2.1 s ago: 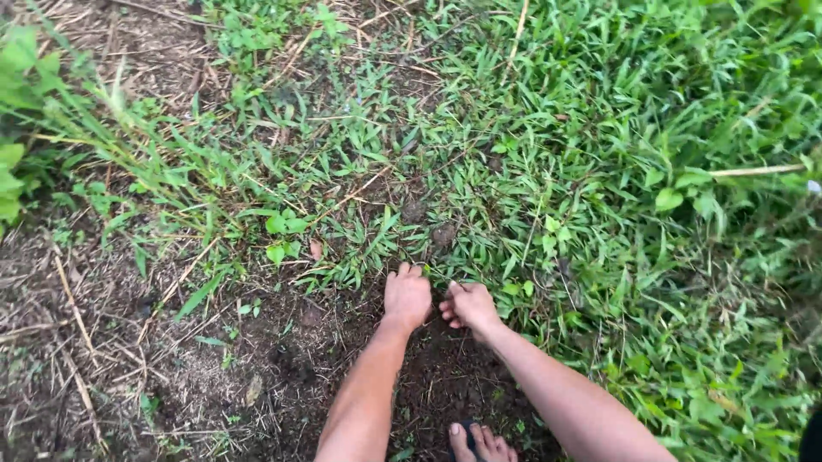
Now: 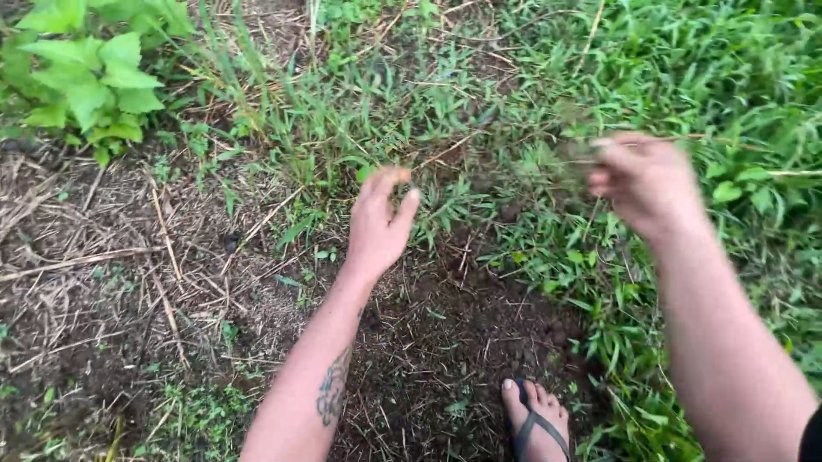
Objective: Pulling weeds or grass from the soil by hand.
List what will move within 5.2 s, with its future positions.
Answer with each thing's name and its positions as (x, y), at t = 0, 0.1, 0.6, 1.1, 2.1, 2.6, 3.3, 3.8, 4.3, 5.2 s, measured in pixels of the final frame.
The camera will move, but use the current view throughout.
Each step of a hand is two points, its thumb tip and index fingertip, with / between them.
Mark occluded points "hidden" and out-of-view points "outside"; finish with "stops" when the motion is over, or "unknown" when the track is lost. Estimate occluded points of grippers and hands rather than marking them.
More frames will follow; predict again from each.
uprooted grass clump: (552, 162) (701, 157) hidden hidden hidden hidden hidden hidden hidden hidden
green grass tuft with soil-covered roots: (450, 205) (450, 205) (450, 205) (450, 205) (437, 224) (432, 226) (452, 223) (420, 229) (416, 235) (412, 234)
left hand: (418, 197)/(408, 177) (416, 214)/(413, 206) (450, 238)/(401, 218) (410, 234)/(407, 242) (412, 255)/(409, 249) (410, 256)/(406, 252) (402, 251)/(399, 249) (402, 246)/(401, 243) (402, 241)/(398, 241) (413, 244)/(413, 241)
right hand: (510, 325)/(527, 315) (507, 399)/(516, 379) (570, 291)/(566, 294) (481, 240)/(458, 231) (435, 224)/(445, 214) (429, 226)/(440, 223) (435, 263)/(444, 261) (430, 240)/(416, 220) (416, 237)/(409, 224) (421, 238)/(417, 238)

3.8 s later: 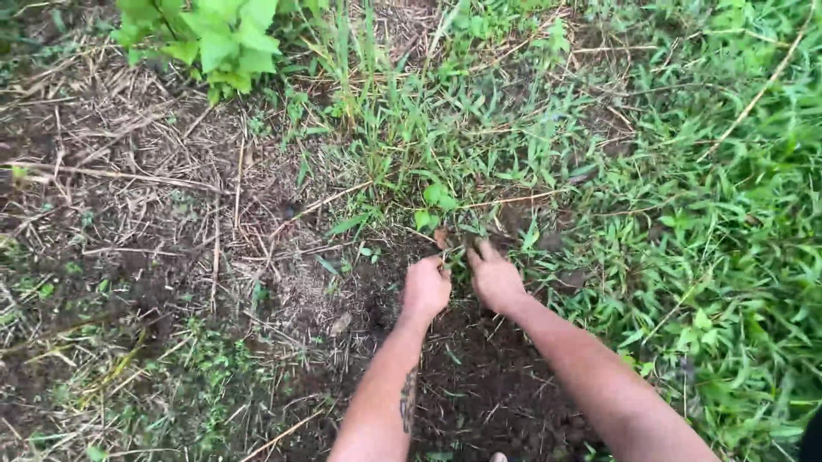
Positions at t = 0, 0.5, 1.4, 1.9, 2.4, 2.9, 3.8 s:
green grass tuft with soil-covered roots: (470, 261) (464, 264) (447, 255) (474, 257) (648, 380) outside hidden
small wisp of grass stems: (444, 263) (444, 258) (445, 273) (458, 274) (458, 286) outside hidden
left hand: (445, 270)/(446, 265) (447, 265)/(443, 261) (456, 273)/(458, 269) (461, 274)/(461, 268) (459, 278)/(462, 279) outside/(796, 443) (345, 350)/(340, 341)
right hand: (478, 273)/(471, 247) (464, 264)/(462, 248) (468, 268)/(465, 265) (484, 267)/(492, 278) (616, 349)/(631, 370) outside (368, 276)/(372, 273)

